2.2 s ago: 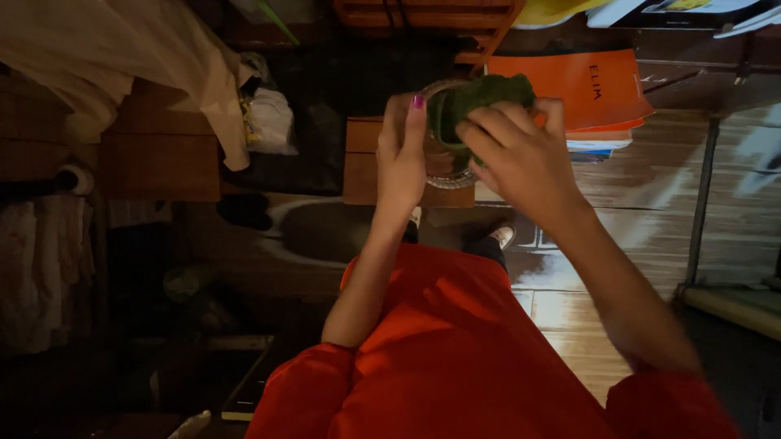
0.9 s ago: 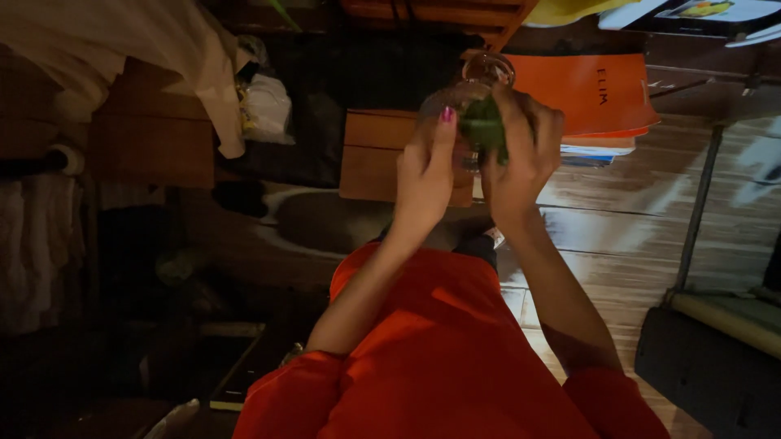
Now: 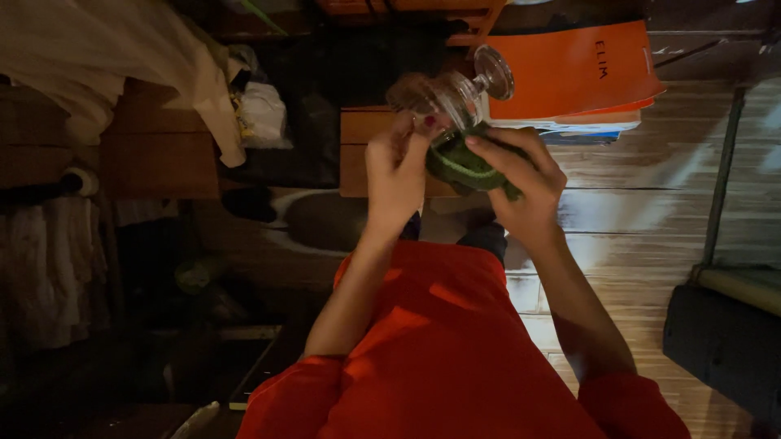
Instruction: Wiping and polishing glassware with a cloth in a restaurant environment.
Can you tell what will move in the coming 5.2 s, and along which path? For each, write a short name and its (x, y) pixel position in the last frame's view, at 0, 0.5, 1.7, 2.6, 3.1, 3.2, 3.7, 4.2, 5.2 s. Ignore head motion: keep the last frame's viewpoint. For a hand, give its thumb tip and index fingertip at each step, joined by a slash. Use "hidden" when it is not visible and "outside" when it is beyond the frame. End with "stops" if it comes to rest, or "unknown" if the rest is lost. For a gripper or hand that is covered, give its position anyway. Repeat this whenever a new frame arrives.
clear ribbed glass goblet: (449, 104) (417, 120) (436, 109) (441, 122) (434, 120) (434, 119) (424, 117) (430, 123) (427, 130)
green cloth: (471, 163) (476, 138) (459, 133) (476, 150) (461, 163) (463, 159) (442, 157) (464, 172) (451, 169)
left hand: (428, 124)/(442, 124) (412, 143)/(413, 144) (401, 116)/(421, 114) (446, 153)/(450, 150) (413, 138)/(423, 118) (416, 138)/(431, 129) (419, 134)/(429, 144) (428, 140)/(425, 168) (421, 145)/(425, 141)
right hand: (483, 165)/(478, 136) (493, 120)/(495, 80) (474, 141)/(476, 108) (462, 122)/(457, 57) (436, 152)/(458, 94) (439, 156)/(463, 97) (436, 163)/(443, 119) (445, 91)/(457, 68) (446, 130)/(465, 111)

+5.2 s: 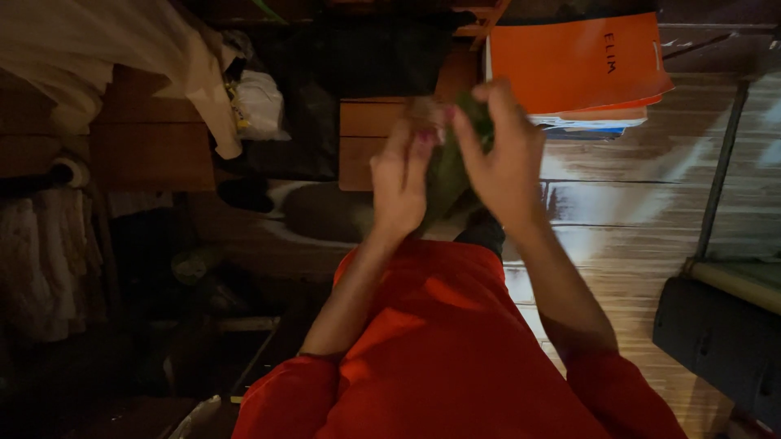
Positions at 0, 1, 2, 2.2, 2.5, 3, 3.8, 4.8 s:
clear ribbed glass goblet: (430, 119) (429, 128) (416, 123) (429, 123) (474, 125) (474, 145) (457, 116) (452, 124)
green cloth: (454, 161) (441, 157) (458, 135) (462, 147) (465, 164) (457, 202) (515, 131) (483, 170)
left hand: (423, 135)/(427, 131) (428, 150)/(429, 129) (392, 121)/(403, 128) (406, 125)/(421, 122) (481, 151)/(444, 87) (489, 186)/(482, 127) (439, 122)/(459, 126) (436, 117)/(454, 131)
right hand: (450, 119)/(470, 100) (465, 133)/(441, 95) (457, 120)/(475, 83) (484, 114)/(486, 90) (475, 125)/(487, 87) (458, 151)/(473, 114) (495, 125)/(527, 86) (511, 117)/(506, 92)

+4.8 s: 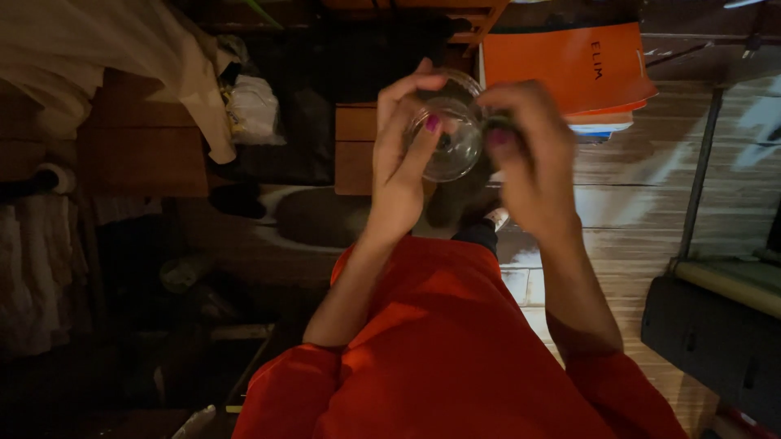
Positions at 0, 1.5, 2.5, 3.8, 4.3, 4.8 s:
clear ribbed glass goblet: (448, 129) (443, 144) (423, 118) (440, 137) (425, 130) (425, 147)
green cloth: (478, 173) (467, 186) (454, 170) (511, 157) (438, 162) (465, 164)
left hand: (432, 122)/(450, 136) (445, 150)/(441, 157) (429, 123)/(430, 158) (472, 173)/(447, 131) (454, 161)/(437, 111) (460, 176)/(441, 137)
right hand: (505, 121)/(499, 97) (470, 143)/(441, 111) (447, 126)/(447, 118) (525, 126)/(550, 81) (451, 167)/(437, 154) (469, 157)/(459, 142)

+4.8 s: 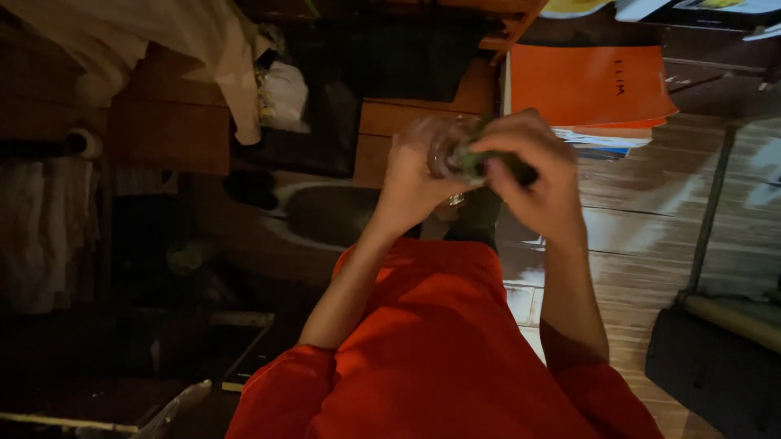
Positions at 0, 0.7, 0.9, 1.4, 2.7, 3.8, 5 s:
clear ribbed glass goblet: (447, 149) (462, 126) (465, 131) (513, 126) (315, 107) outside hidden
green cloth: (486, 168) (483, 163) (470, 205) (514, 205) (415, 168) (359, 91) hidden
left hand: (478, 180)/(463, 141) (490, 143)/(463, 96) (468, 132)/(424, 76) (522, 175)/(474, 91) (362, 163)/(277, 58) (350, 70)/outside unknown
right hand: (490, 162)/(482, 145) (441, 168)/(466, 108) (454, 157)/(464, 116) (529, 103)/(490, 92) (388, 173)/(386, 65) (335, 56)/outside unknown

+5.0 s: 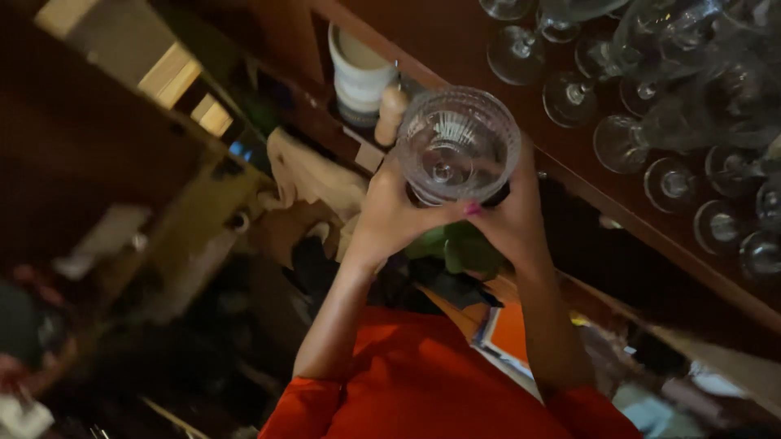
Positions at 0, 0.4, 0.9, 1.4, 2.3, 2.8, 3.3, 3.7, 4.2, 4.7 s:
clear ribbed glass goblet: (456, 149) (456, 68) (482, 63) (483, 6) stops
green cloth: (456, 248) (434, 201) (434, 195) (438, 177) (418, 180) (428, 160) (442, 178) (507, 255) (513, 228) (411, 190)
left hand: (473, 207)/(447, 133) (448, 150)/(453, 58) (461, 148)/(468, 64) (439, 132)/(440, 105) (430, 132)/(445, 87) (425, 126)/(438, 100) (436, 142)/(446, 120) (517, 210)/(523, 197) (511, 190)/(516, 179) (430, 127)/(443, 86)
right hand: (448, 201)/(490, 123) (445, 138)/(491, 93) (461, 134)/(511, 95) (451, 146)/(484, 106) (436, 150)/(454, 110) (435, 147)/(457, 100) (441, 163)/(463, 119) (520, 237)/(534, 216) (503, 216)/(517, 192) (433, 148)/(448, 105)

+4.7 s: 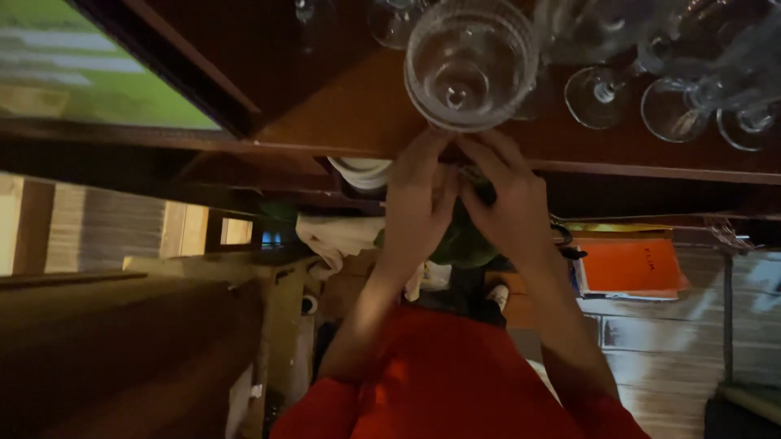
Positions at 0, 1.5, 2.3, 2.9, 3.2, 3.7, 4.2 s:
green cloth: (464, 229) (663, 290) (602, 306) (631, 328) (691, 340) outside outside
left hand: (453, 165)/(451, 125) (649, 276)/(647, 270) (585, 304)/(587, 296) (620, 320)/(624, 312) (690, 329)/(691, 317) outside outside
right hand: (462, 180)/(461, 138) (651, 282)/(665, 271) (597, 299)/(606, 297) (659, 319)/(659, 312) (707, 340)/(719, 329) outside outside

